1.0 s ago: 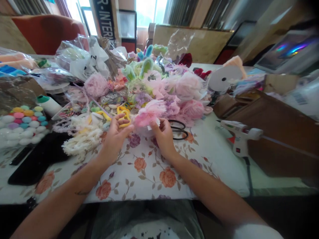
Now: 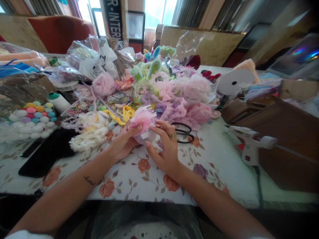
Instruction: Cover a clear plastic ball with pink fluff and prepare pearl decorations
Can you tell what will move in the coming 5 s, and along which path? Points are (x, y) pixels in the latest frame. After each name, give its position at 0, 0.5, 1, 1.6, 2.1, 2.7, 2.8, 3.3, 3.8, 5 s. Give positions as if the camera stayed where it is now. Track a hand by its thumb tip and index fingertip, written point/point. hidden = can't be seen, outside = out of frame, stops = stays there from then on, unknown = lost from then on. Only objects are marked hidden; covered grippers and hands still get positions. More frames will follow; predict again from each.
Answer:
clear plastic ball with pink fluff: (143, 124) (144, 125) (144, 124) (143, 124) (144, 124) (143, 123) (142, 122) (140, 121) (131, 113) (122, 105)
black-handled scissors: (179, 133) (179, 133) (179, 133) (179, 133) (179, 133) (179, 133) (179, 133) (172, 134) (175, 134) (179, 141)
left hand: (143, 125)/(142, 123) (143, 127)/(140, 124) (146, 131)/(143, 119) (145, 130)/(143, 117) (144, 132)/(143, 118) (141, 127)/(141, 125) (140, 127)/(140, 121) (136, 125)/(135, 120) (129, 117)/(129, 111) (120, 110)/(118, 107)
right hand: (149, 140)/(151, 127) (146, 139)/(144, 130) (146, 143)/(142, 128) (156, 138)/(152, 127) (150, 143)/(143, 133) (148, 144)/(142, 132) (153, 141)/(148, 129) (177, 136)/(175, 132) (178, 134)/(177, 131) (175, 147)/(178, 145)

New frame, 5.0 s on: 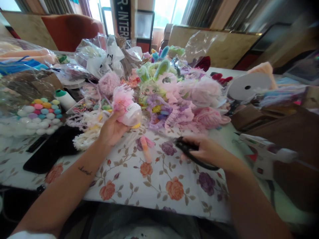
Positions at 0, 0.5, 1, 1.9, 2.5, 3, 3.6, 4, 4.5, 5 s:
clear plastic ball with pink fluff: (127, 106) (127, 107) (137, 114) (141, 116) (142, 116) stops
black-handled scissors: (185, 147) (185, 140) (179, 146) (161, 155) stops
left hand: (124, 111)/(123, 108) (125, 111)/(124, 107) (135, 118)/(133, 115) (140, 123)/(136, 109) (143, 124)/(138, 111) unknown
right hand: (180, 153)/(183, 151) (184, 141)/(190, 143) (191, 158)/(176, 168) (170, 152)/(163, 174) (170, 153)/(162, 172) (166, 155)/(161, 174) (163, 157)/(163, 177) stops

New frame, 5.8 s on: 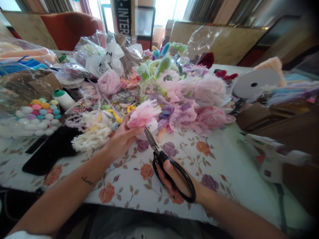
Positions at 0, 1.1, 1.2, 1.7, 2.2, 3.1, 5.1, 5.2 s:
clear plastic ball with pink fluff: (144, 118) (145, 119) (145, 120) (146, 120) (138, 114) (161, 136) (164, 131) (164, 130)
black-handled scissors: (160, 157) (161, 158) (161, 159) (162, 159) (174, 155) (193, 150) stops
left hand: (145, 127)/(139, 108) (145, 128)/(139, 108) (145, 128)/(139, 108) (146, 129)/(143, 113) (137, 120)/(134, 109) (154, 139)/(156, 127) unknown

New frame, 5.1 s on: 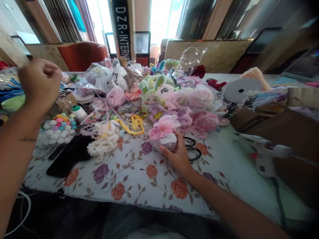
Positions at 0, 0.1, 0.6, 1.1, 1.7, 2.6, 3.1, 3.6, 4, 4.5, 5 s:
clear plastic ball with pink fluff: (164, 135) (164, 134) (164, 135) (163, 136) (153, 130) (147, 125) stops
white hot glue gun: (266, 152) (266, 152) (266, 152) (266, 152) (266, 152) (259, 149) (176, 148) (177, 152) (177, 152) stops
right hand: (160, 145)/(170, 130) (160, 146)/(170, 130) (157, 150)/(170, 130) (157, 150)/(169, 129) (168, 143)/(174, 127) (233, 152)/(233, 153) (166, 152)/(163, 158) (165, 155)/(162, 161) (164, 156)/(164, 166) stops

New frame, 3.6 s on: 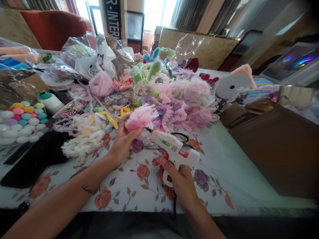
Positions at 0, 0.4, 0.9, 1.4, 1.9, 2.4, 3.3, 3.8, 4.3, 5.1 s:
clear plastic ball with pink fluff: (142, 121) (142, 122) (141, 121) (140, 121) (141, 122) (139, 120) (133, 115) (137, 119) (144, 126) (150, 131)
white hot glue gun: (173, 151) (173, 152) (171, 154) (171, 154) (172, 153) (171, 153) (225, 154) (248, 143) (251, 145) (251, 145)
left hand: (142, 127)/(132, 113) (142, 128)/(132, 114) (141, 127)/(132, 114) (141, 126)/(131, 113) (142, 127)/(132, 114) (140, 126)/(131, 114) (132, 119)/(125, 115) (136, 123)/(131, 118) (142, 129)/(139, 117) (145, 135)/(142, 124)
right hand: (159, 155)/(155, 161) (158, 156)/(157, 166) (158, 157)/(158, 165) (158, 157)/(159, 165) (159, 157)/(159, 164) (158, 157)/(159, 164) (205, 153)/(201, 153) (233, 145)/(237, 150) (173, 141)/(173, 128) (149, 148)/(155, 130)

